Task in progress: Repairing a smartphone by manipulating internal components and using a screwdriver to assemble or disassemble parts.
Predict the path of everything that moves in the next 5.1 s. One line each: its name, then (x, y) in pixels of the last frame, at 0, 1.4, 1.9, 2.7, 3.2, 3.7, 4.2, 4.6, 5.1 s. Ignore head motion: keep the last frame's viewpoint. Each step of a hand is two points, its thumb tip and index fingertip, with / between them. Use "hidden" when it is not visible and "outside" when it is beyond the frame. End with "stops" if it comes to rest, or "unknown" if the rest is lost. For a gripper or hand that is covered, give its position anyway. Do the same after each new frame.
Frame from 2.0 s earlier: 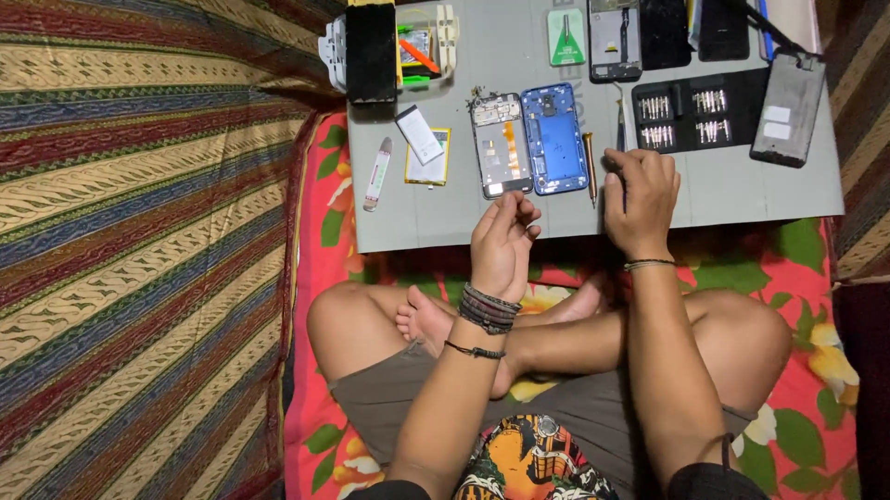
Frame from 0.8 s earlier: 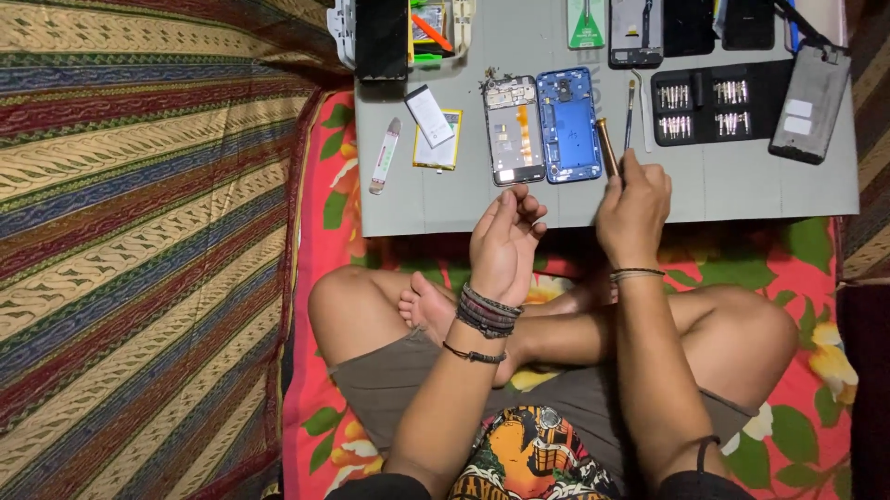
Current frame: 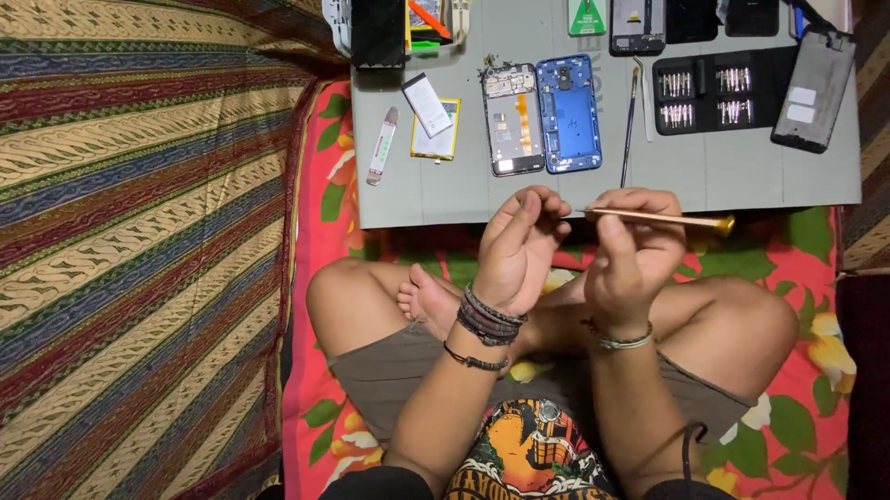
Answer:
copper precision screwdriver with gold cap: (654, 218) (636, 228) (625, 227) (629, 227) (603, 222) (575, 223) (583, 221) (593, 232) (600, 240)
left hand: (530, 196)/(544, 192) (550, 211)/(564, 212) (553, 211)/(561, 197) (546, 222)/(552, 220) (535, 212)/(543, 210) (531, 201)/(539, 195) (527, 200)/(537, 192) (523, 204)/(536, 193) (526, 221)/(533, 210)
right hand: (608, 214)/(620, 205) (589, 216)/(597, 219) (584, 208)/(596, 215) (570, 217)/(582, 228) (561, 210)/(563, 220) (556, 213)/(562, 205) (575, 218)/(574, 210) (584, 223)/(589, 221) (576, 234)/(584, 232)

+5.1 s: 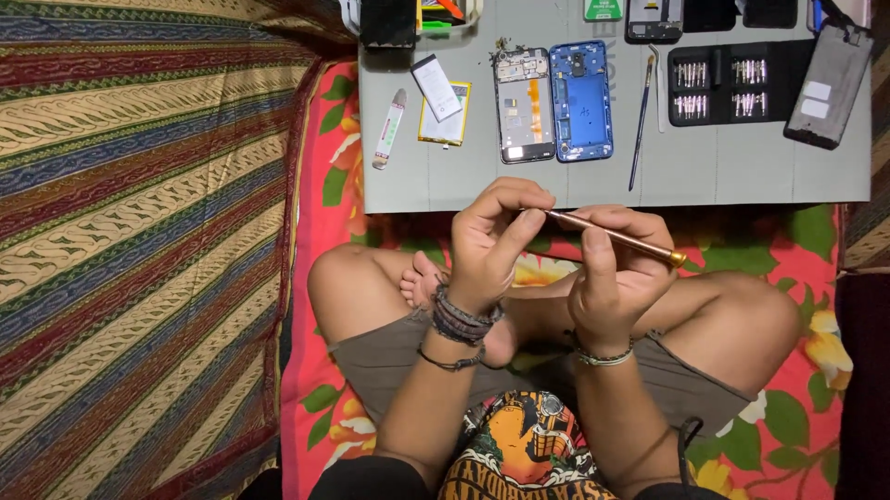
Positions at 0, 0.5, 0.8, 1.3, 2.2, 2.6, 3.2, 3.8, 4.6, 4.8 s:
copper precision screwdriver with gold cap: (617, 236) (626, 230) (626, 227) (629, 224) (574, 141) (571, 140) (570, 140) (556, 133) (553, 124) (548, 122)
left hand: (543, 214)/(550, 203) (553, 218)/(562, 204) (549, 217)/(561, 205) (547, 213)/(555, 186) (515, 172)/(510, 157) (517, 173)/(504, 148) (517, 175)/(506, 147) (516, 174)/(508, 146) (535, 145)/(529, 142) (538, 148)/(533, 143)
right hand: (594, 229)/(602, 227) (614, 216)/(615, 219) (616, 215)/(613, 217) (618, 213)/(612, 214) (556, 138)/(560, 139) (550, 142)/(555, 140) (550, 142)/(557, 140) (545, 144)/(550, 138) (535, 132)/(556, 135) (535, 127)/(538, 110)

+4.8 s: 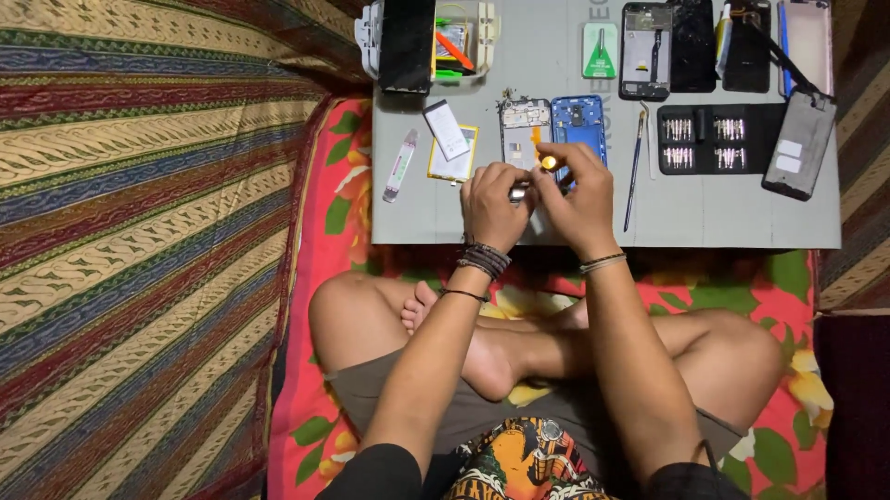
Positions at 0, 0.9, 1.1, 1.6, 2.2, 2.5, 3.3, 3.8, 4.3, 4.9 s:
left hand: (534, 188)/(529, 184) (535, 188)/(535, 187) (532, 187)/(534, 185) (529, 188)/(534, 184) (524, 186)/(531, 194) (524, 186)/(533, 186) (527, 190)/(534, 176) (499, 186)/(514, 167) stops
right hand: (533, 171)/(537, 156) (532, 171)/(544, 158) (536, 171)/(544, 166) (536, 175)/(543, 168) (531, 173)/(540, 176) (535, 172)/(538, 177) (544, 171)/(543, 163) (544, 171)/(525, 150) stops

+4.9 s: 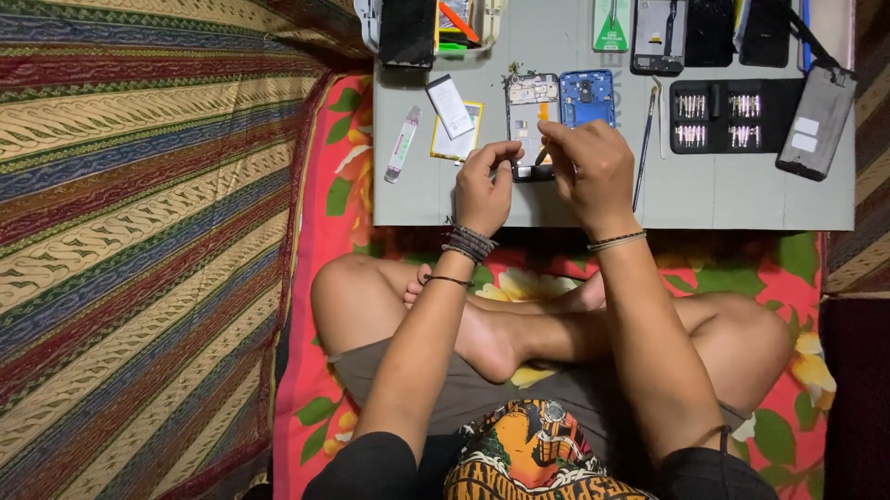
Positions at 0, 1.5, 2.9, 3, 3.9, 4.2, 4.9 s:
copper precision screwdriver with gold cap: (544, 151) (666, 158) (635, 155) stops
left hand: (502, 166)/(521, 149) (536, 187)/(535, 169) (526, 176)/(530, 169) (525, 174)/(529, 169) (588, 157)/(599, 143) (590, 151)/(597, 139) (574, 116)/(575, 118)
right hand: (555, 139)/(540, 125) (687, 169)/(697, 169) (623, 182)/(635, 172) (634, 179)/(639, 171) (645, 173)/(649, 168) stops

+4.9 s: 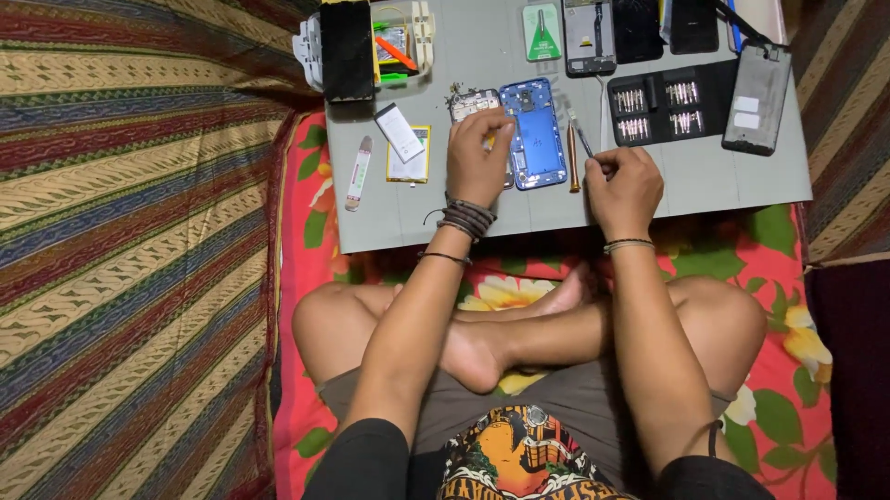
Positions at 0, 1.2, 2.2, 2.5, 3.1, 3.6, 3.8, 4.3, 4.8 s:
thin blue-handled brush: (587, 147) (547, 202) (524, 204) (535, 200) (513, 210) (531, 206) (518, 214) (535, 212) (524, 218)
left hand: (511, 125)/(513, 127) (483, 165)/(501, 157) (472, 160)/(489, 155) (460, 157)/(482, 149) (464, 162)/(486, 157) (465, 163)/(486, 156) (475, 170)/(493, 160) stops
right hand: (593, 167)/(599, 167) (577, 227)/(563, 214) (559, 231)/(538, 212) (571, 230)/(555, 211) (549, 233)/(528, 218) (571, 234)/(554, 217) (560, 239)/(541, 226) (582, 242)/(565, 227) (573, 241)/(554, 229)

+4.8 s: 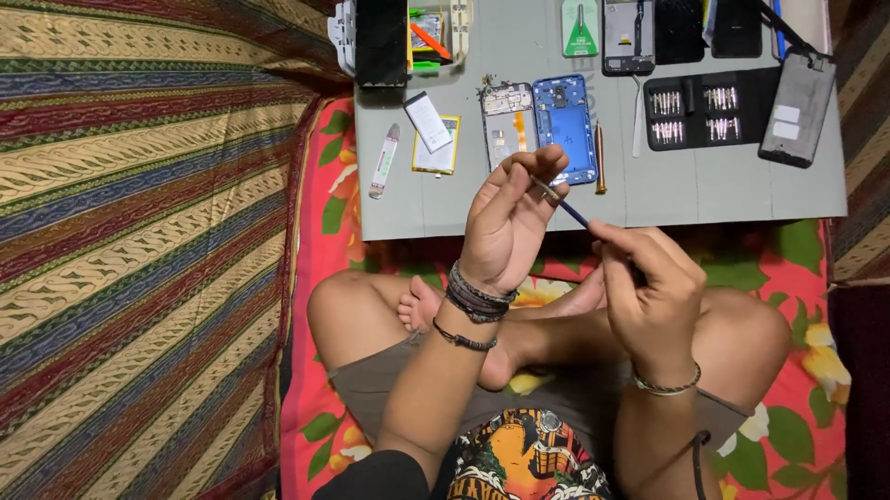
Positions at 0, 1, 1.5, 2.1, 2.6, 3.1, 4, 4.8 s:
copper precision screwdriver with gold cap: (599, 158) (599, 158) (599, 158) (598, 153) (616, 161) (556, 231) (589, 242) (598, 249)
thin blue-handled brush: hidden (636, 186) (621, 142) (613, 146) stops
left hand: (516, 169)/(532, 158) (492, 171)/(502, 165) (489, 186)/(498, 185) (488, 192)/(499, 189) (493, 187)/(507, 181) (502, 195)/(518, 189) (517, 203)/(533, 196) (527, 208)/(541, 207)
right hand: (607, 241)/(590, 228) (638, 218)/(630, 198) (624, 172)/(621, 156) (595, 189)/(606, 166) (622, 200)/(622, 177) (581, 252)/(569, 238) (618, 254)/(620, 244) (627, 261)/(627, 258)

